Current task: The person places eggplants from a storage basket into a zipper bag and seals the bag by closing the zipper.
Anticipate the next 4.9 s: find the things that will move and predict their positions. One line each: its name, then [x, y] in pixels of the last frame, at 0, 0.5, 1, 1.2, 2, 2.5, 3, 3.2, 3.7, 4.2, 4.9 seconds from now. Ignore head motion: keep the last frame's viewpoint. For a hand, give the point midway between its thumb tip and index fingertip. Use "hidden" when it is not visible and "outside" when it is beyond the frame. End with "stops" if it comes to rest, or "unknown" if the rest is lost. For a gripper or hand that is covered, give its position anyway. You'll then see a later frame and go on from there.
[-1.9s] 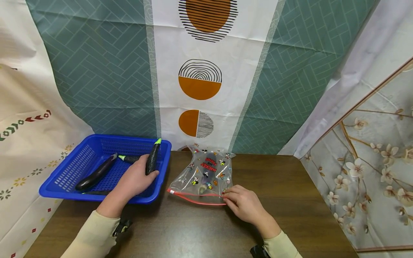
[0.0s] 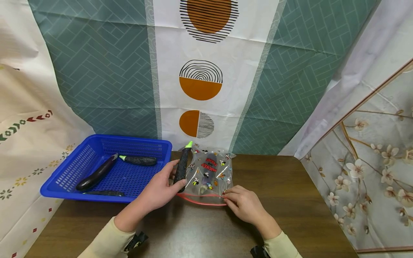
dark speckled eggplant with bright green stem: [183, 167] [192, 177] [199, 188] [199, 191] [204, 205] [204, 212] [203, 217] [202, 218] [200, 219] [202, 215] [203, 213]
left hand: [181, 171] [191, 180] [197, 191] [198, 194] [203, 208] [203, 215] [202, 222] [202, 224] [200, 224] [202, 219] [203, 224]

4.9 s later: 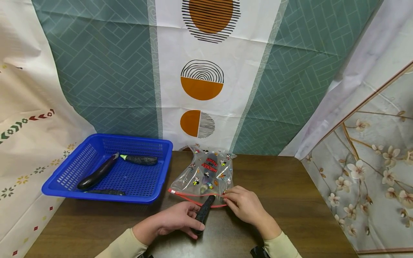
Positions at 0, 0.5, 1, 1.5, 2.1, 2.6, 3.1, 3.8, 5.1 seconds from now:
dark speckled eggplant with bright green stem: [203, 213] [203, 206] [203, 202] [205, 196] [208, 192] [209, 191] [210, 189] [210, 186] [210, 185]
left hand: [203, 223] [202, 221] [202, 219] [201, 216] [202, 210] [202, 208] [204, 207] [206, 205] [207, 203]

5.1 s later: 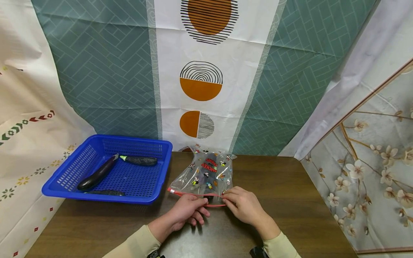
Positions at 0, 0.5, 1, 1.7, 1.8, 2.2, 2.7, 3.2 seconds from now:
left hand: [207, 203] [206, 205] [200, 197] [176, 172] [172, 168] [157, 158] [139, 155] [124, 155]

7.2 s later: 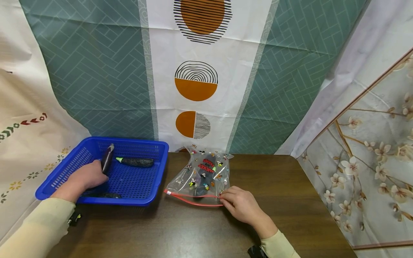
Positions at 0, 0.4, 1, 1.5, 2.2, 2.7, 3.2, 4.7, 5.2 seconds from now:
glossy purple eggplant: [106, 162] [111, 160] [122, 156] [130, 154] [143, 154] [149, 154] [159, 156] [188, 179] [196, 192]
left hand: [99, 173] [106, 171] [117, 166] [128, 163] [141, 160] [150, 160] [160, 161] [189, 183] [196, 196]

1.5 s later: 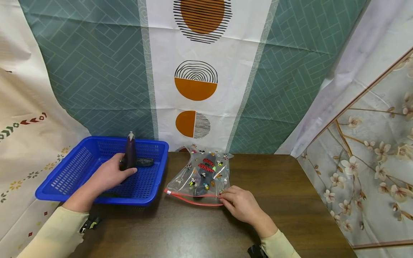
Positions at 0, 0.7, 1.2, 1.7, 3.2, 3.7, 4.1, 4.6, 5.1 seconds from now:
glossy purple eggplant: [130, 154] [143, 153] [149, 153] [159, 156] [188, 179] [196, 192] [198, 199] [200, 206] [201, 215]
left hand: [128, 163] [141, 160] [150, 159] [160, 161] [189, 182] [196, 196] [199, 203] [200, 214] [201, 222]

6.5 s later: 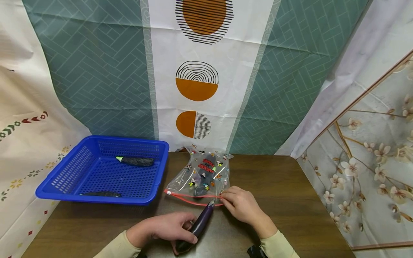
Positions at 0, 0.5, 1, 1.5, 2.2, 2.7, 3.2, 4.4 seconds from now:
glossy purple eggplant: [199, 227] [199, 220] [199, 214] [201, 209] [205, 212] [206, 206] [205, 203] [206, 194]
left hand: [195, 237] [196, 230] [197, 224] [197, 218] [200, 221] [205, 226] [203, 223] [201, 212]

